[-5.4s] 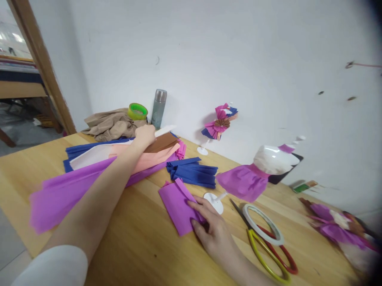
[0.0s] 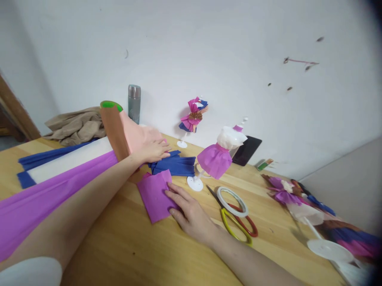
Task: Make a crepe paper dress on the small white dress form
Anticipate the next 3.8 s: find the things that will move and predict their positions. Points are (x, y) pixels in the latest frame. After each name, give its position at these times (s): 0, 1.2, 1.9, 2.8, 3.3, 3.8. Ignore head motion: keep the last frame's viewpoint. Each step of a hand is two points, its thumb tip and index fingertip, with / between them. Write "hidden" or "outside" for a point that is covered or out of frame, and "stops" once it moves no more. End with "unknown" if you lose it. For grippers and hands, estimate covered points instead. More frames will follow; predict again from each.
bright pink crepe paper strip: hidden (155, 135) (162, 127) (166, 182) (172, 194) (182, 181)
peach crepe paper sheet: (140, 137) (148, 141) stops
folded purple crepe paper square: (156, 195) (156, 195) (156, 195) (156, 195) (150, 214) (153, 214)
left hand: (168, 154)/(169, 151) (155, 128)/(153, 129) (151, 117)/(153, 114) (173, 155)/(172, 158) (166, 189)/(170, 186) (184, 179)/(184, 176)
right hand: (172, 209)/(162, 192) (171, 210)/(161, 194) (171, 210)/(161, 193) (180, 198)/(179, 186) (179, 197)/(179, 191) (190, 198)/(184, 179)

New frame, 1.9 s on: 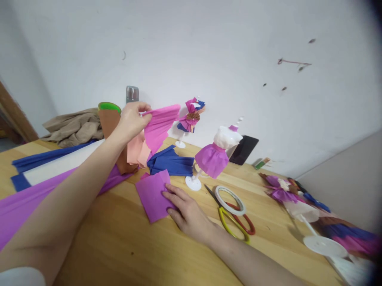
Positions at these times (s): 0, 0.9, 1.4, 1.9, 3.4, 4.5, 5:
bright pink crepe paper strip: (160, 127) (164, 182) (170, 193) (180, 180) (178, 188) (168, 163) (170, 156)
folded purple crepe paper square: (155, 196) (155, 196) (149, 214) stops
left hand: (149, 117)/(151, 115) (171, 154)/(170, 157) (164, 189)/(169, 186) (183, 178)/(182, 176) (183, 170)/(187, 169) (161, 137)/(161, 138) (157, 125)/(155, 122)
right hand: (170, 210)/(159, 193) (178, 198)/(178, 185) (177, 197)/(177, 190) (188, 197)/(182, 179) (178, 198)/(178, 185) (185, 193)/(181, 182) (199, 186)/(200, 184)

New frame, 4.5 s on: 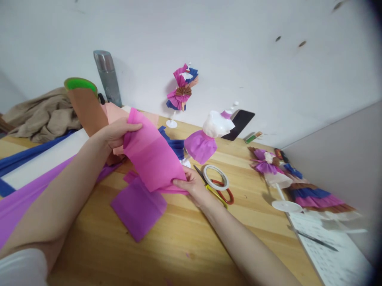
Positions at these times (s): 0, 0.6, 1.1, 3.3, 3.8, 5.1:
bright pink crepe paper strip: (153, 155) (153, 150) (162, 154) (193, 154) (202, 133) (208, 129)
left hand: (143, 126)/(145, 126) (135, 115)/(133, 110) unknown
right hand: (171, 183)/(168, 171) (184, 177)/(185, 174) (199, 169)/(207, 160) (237, 154)/(240, 142) (246, 148)/(249, 152) (243, 142)/(246, 141)

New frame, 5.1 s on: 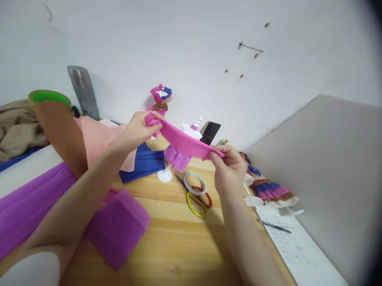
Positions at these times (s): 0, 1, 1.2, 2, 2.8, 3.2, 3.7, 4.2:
bright pink crepe paper strip: (181, 141) (166, 162) (160, 166) (165, 153) (147, 174) (175, 204) (187, 187) (186, 177)
left hand: (164, 127)/(166, 126) (134, 140)/(136, 134) unknown
right hand: (210, 151)/(212, 149) (211, 159)/(212, 156) (208, 163)/(209, 154) (226, 154)/(226, 147) (227, 158)/(226, 157) (228, 170)/(224, 170) (237, 155)/(237, 153) (249, 155)/(253, 152)

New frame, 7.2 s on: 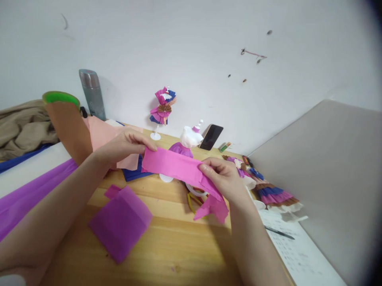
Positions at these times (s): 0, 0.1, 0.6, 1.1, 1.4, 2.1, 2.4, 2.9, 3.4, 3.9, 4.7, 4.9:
bright pink crepe paper strip: (186, 169) (187, 169) (190, 166) (188, 173) (189, 171) (186, 174) (172, 169) (173, 175) (174, 165) (174, 163) (183, 162) (186, 167)
left hand: (149, 152)/(153, 152) (148, 151)/(152, 152) (158, 149)/(159, 143) (157, 154)/(159, 148) (157, 143)/(158, 143) (155, 140)/(152, 141) (156, 145)/(151, 150) (143, 135)/(138, 137) (138, 127)/(133, 119) (145, 141)/(149, 130) (140, 132)/(143, 131) (143, 135)/(141, 140)
right hand: (196, 166)/(199, 173) (199, 165)/(199, 173) (202, 164)/(201, 172) (193, 167)/(199, 177) (194, 166)/(200, 175) (196, 183)/(183, 163) (176, 191)/(173, 168) (196, 184)/(185, 180) (205, 172)/(210, 170) (195, 178)/(195, 163) (213, 171)/(204, 170) (213, 172)/(206, 174)

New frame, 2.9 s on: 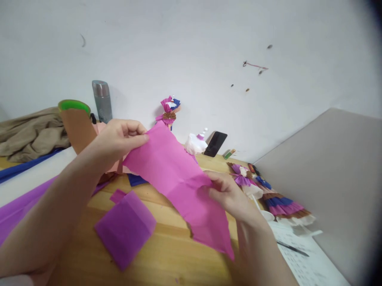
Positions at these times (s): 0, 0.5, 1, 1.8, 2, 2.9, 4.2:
bright pink crepe paper strip: (179, 181) (179, 171) (180, 169) (189, 169) (192, 173) (189, 167) (200, 156)
left hand: (152, 142)/(147, 144) (147, 134)/(142, 127) (153, 147)/(156, 137) (148, 139)/(151, 138) (151, 142)/(149, 146) (159, 148)/(155, 147) (175, 140)/(172, 138)
right hand: (202, 190)/(191, 186) (210, 178)/(215, 177) (200, 184)/(201, 169) (218, 178)/(210, 177) (218, 179)/(211, 181) (216, 172)/(219, 177) (221, 166)/(217, 169)

